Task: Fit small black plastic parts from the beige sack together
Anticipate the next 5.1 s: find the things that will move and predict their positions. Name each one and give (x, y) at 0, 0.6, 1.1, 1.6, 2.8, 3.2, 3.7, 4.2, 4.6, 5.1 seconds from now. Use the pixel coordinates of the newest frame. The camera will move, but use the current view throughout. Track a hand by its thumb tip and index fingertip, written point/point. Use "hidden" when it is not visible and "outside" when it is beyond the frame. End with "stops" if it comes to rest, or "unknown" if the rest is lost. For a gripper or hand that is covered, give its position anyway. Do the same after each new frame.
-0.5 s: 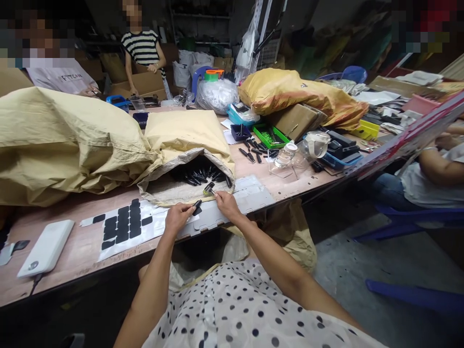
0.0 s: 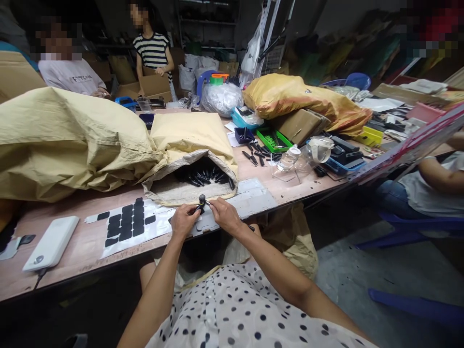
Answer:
small hammer with black handle: (217, 210) (216, 202) (226, 199) (226, 200) (226, 200) (226, 200) (223, 202) (217, 213) (213, 215) (227, 203)
small black plastic part: (198, 208) (199, 209) (200, 212) (205, 254) hidden hidden hidden hidden hidden hidden
small black plastic part: hidden hidden hidden hidden hidden (195, 198) (194, 209) stops
left hand: (197, 210)/(198, 208) (198, 211)/(200, 209) (200, 215)/(201, 214) (205, 258)/(208, 253) (192, 187)/(196, 186) (192, 201)/(195, 197) (193, 211)/(194, 208) stops
right hand: (210, 205)/(205, 203) (210, 199)/(205, 198) (212, 196)/(209, 194) (212, 196)/(210, 194) (212, 197)/(211, 195) (212, 197)/(211, 195) (215, 197)/(209, 194) (208, 209)/(201, 206) (204, 212)/(198, 210) (213, 199)/(210, 197)

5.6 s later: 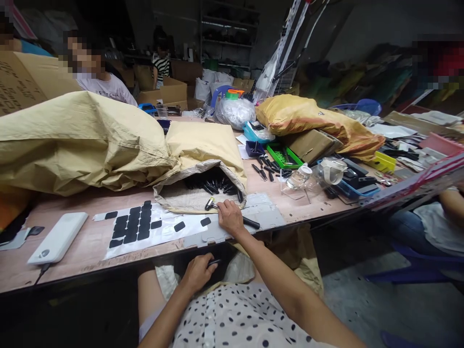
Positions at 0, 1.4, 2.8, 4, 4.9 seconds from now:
small hammer with black handle: (232, 215) (231, 215) (225, 222) (231, 213) (231, 212)
left hand: (213, 265)/(216, 263) (200, 215)/(202, 214) (198, 221)/(200, 218) (201, 225)/(204, 222) unknown
right hand: (219, 210)/(216, 207) (218, 209)/(216, 207) (215, 219)/(209, 214) (218, 208)/(215, 206) (218, 208)/(215, 206)

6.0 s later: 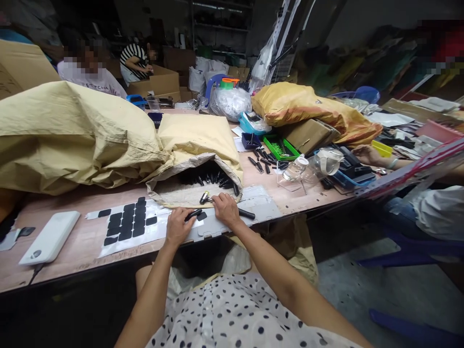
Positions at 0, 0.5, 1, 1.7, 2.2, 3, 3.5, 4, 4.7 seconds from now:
small hammer with black handle: (228, 207) (222, 215) (213, 218) (230, 203) stops
small black plastic part: (194, 214) (193, 212) (191, 214) (194, 214) (212, 253) hidden hidden hidden hidden
small black plastic part: hidden hidden hidden hidden hidden hidden hidden (183, 188) (191, 210)
left hand: (192, 214)/(193, 211) (193, 214)/(194, 211) (193, 214)/(196, 212) (193, 215)/(194, 212) (211, 256)/(214, 251) (185, 182)/(185, 183) (182, 182)/(179, 184) (185, 189)/(183, 186) (191, 211)/(194, 205)
right hand: (214, 202)/(211, 200) (212, 210)/(206, 206) (206, 215)/(199, 211) (217, 199)/(213, 196) stops

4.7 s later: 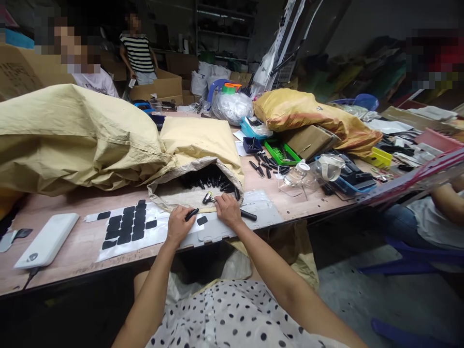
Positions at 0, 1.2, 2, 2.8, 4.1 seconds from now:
small hammer with black handle: (230, 208) (219, 219) (219, 211) (229, 209) (227, 209)
small black plastic part: (191, 214) (193, 215) (194, 217) (212, 254) hidden
left hand: (192, 214)/(194, 209) (193, 218)/(197, 215) (193, 219)/(195, 216) (212, 254)/(215, 250) (186, 182)/(186, 184)
right hand: (216, 203)/(214, 200) (211, 216)/(204, 210) (212, 207)/(206, 203) (215, 204)/(211, 202) (214, 205)/(211, 203)

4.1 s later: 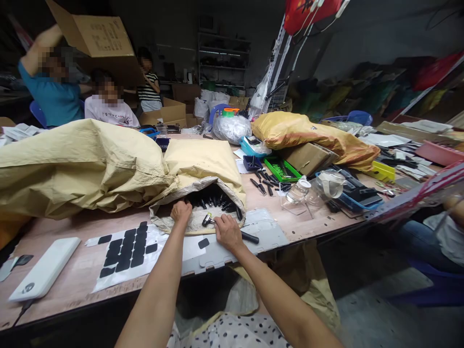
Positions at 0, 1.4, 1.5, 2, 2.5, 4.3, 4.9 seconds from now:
small hammer with black handle: (231, 229) (228, 233) (226, 238) (221, 242) (218, 240) (230, 228) (229, 229)
left hand: (188, 200)/(188, 202) (196, 240)/(198, 236) (197, 239)/(198, 235) (197, 238)/(200, 234) (194, 242)/(197, 232) (207, 306)/(209, 305) (191, 202)/(190, 204)
right hand: (217, 225)/(213, 222) (218, 226)/(213, 221) (216, 232)/(210, 227) (212, 238)/(206, 233) (209, 234)/(203, 229) (216, 224)/(212, 220) (215, 225)/(212, 221)

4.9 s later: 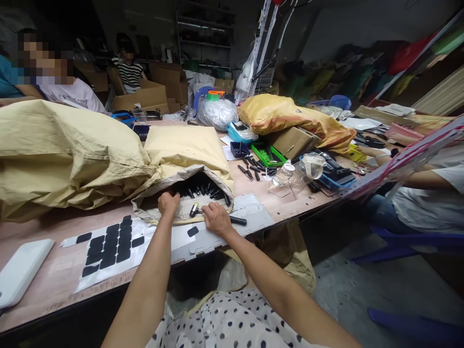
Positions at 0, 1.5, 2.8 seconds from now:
small hammer with black handle: (218, 217) (215, 231) (226, 212)
small black plastic part: hidden (189, 225) (211, 273)
left hand: (178, 193)/(177, 195) (190, 228)/(192, 225) (207, 277)/(208, 277)
right hand: (204, 213)/(201, 210) (206, 226)/(200, 222) (211, 208)/(209, 206)

